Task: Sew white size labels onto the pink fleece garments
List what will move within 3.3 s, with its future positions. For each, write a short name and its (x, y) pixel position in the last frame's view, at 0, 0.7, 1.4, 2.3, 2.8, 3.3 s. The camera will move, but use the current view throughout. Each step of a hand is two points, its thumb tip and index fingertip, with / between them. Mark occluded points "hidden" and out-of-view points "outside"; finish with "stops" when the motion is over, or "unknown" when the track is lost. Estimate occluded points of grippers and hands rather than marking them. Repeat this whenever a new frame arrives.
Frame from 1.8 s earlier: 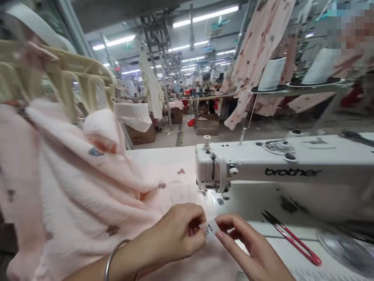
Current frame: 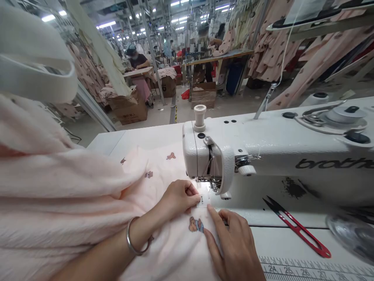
pink fleece garment with bear print: (117, 207) (115, 212) (116, 210) (119, 202) (119, 199) (117, 202)
small white size label: (202, 200) (200, 201) (203, 202) (193, 193) (194, 191) (193, 189)
left hand: (201, 199)/(196, 200) (189, 204)/(193, 193) (194, 235)/(207, 210) (186, 225)/(198, 201) (185, 220)/(198, 197) (185, 216)/(198, 195)

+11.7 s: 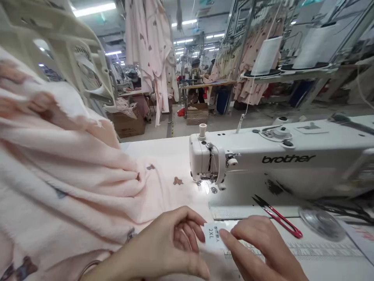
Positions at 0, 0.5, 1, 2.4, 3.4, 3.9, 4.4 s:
pink fleece garment with bear print: (99, 195) (99, 195) (99, 195) (137, 197) (133, 198) (136, 195) (133, 193)
small white size label: (214, 235) (207, 228) (202, 219) (204, 204) (204, 203) (204, 204) (200, 191)
left hand: (212, 260)/(205, 230) (210, 225)/(199, 230) (200, 211)/(193, 216) (200, 201)/(199, 205) (197, 224)/(206, 209) (196, 223)/(207, 210) (193, 210)/(203, 198)

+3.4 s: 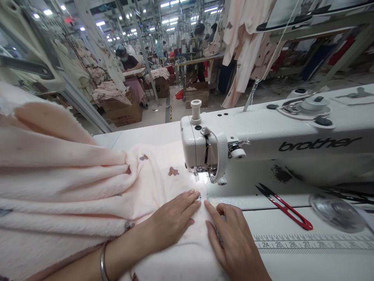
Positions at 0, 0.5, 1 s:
small white size label: (201, 197) (200, 197) (196, 183)
left hand: (192, 220)/(202, 203) (191, 218)/(203, 204) (188, 204)/(199, 191)
right hand: (212, 222)/(207, 203) (216, 210)/(210, 196) unknown

